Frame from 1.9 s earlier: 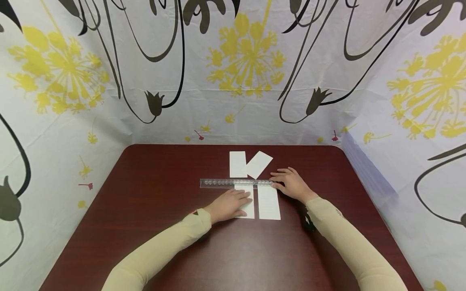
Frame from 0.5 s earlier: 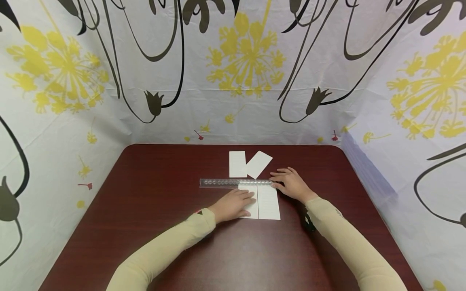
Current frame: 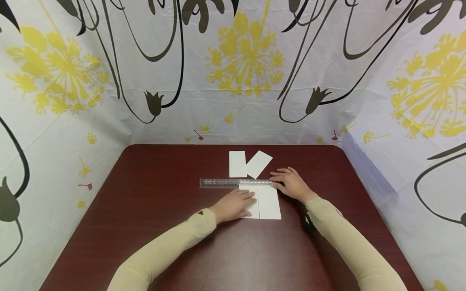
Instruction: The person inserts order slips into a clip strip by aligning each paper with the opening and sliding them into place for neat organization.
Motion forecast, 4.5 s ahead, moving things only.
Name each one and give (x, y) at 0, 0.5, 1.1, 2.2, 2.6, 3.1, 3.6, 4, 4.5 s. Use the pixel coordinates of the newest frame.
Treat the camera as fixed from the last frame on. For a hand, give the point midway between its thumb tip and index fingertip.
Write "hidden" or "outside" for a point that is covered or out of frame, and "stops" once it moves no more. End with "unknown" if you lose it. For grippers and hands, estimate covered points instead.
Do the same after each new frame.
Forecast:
left hand: (258, 207) (259, 207) (258, 196) (259, 173) (260, 163) (260, 161) stops

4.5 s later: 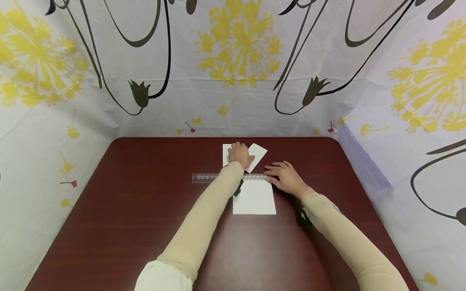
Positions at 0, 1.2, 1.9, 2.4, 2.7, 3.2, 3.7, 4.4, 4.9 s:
white paper order slip: (255, 158) (255, 157) (253, 157) (252, 157) (252, 156) (252, 151) (248, 147) (229, 145) (213, 148)
left hand: (253, 152) (252, 154) (252, 154) (249, 154) (247, 153) (246, 148) (244, 144) (224, 142) (208, 146)

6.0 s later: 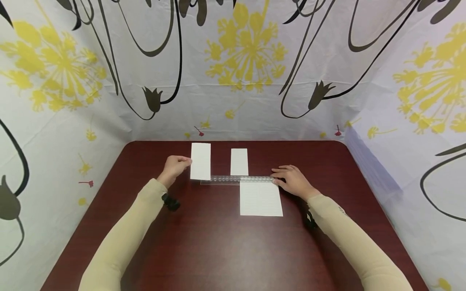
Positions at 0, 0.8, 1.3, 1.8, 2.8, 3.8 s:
white paper order slip: (200, 162) (189, 176) (185, 186) (185, 192) (190, 195) (194, 195)
left hand: (195, 161) (183, 175) (180, 186) (179, 192) (184, 195) (189, 194)

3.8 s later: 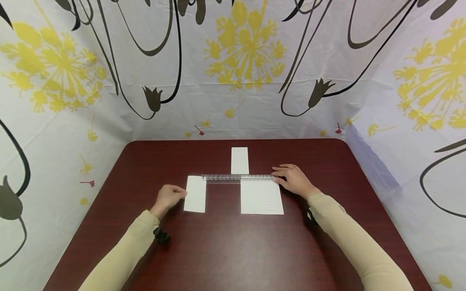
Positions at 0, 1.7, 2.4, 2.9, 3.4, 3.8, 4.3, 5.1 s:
white paper order slip: (195, 194) (200, 195) (201, 195) (201, 196) (201, 196) (202, 196) (202, 195) (206, 195)
left hand: (189, 193) (194, 193) (195, 194) (193, 192) (207, 193) (211, 200) (212, 201) unknown

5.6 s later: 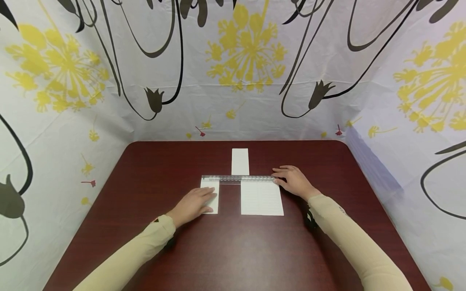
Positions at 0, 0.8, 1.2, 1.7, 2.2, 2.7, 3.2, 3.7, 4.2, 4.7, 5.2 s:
white paper order slip: (209, 196) (213, 196) (216, 196) (218, 196) (219, 196) (221, 196) (222, 196) (225, 195) (226, 195) (229, 196) (230, 195)

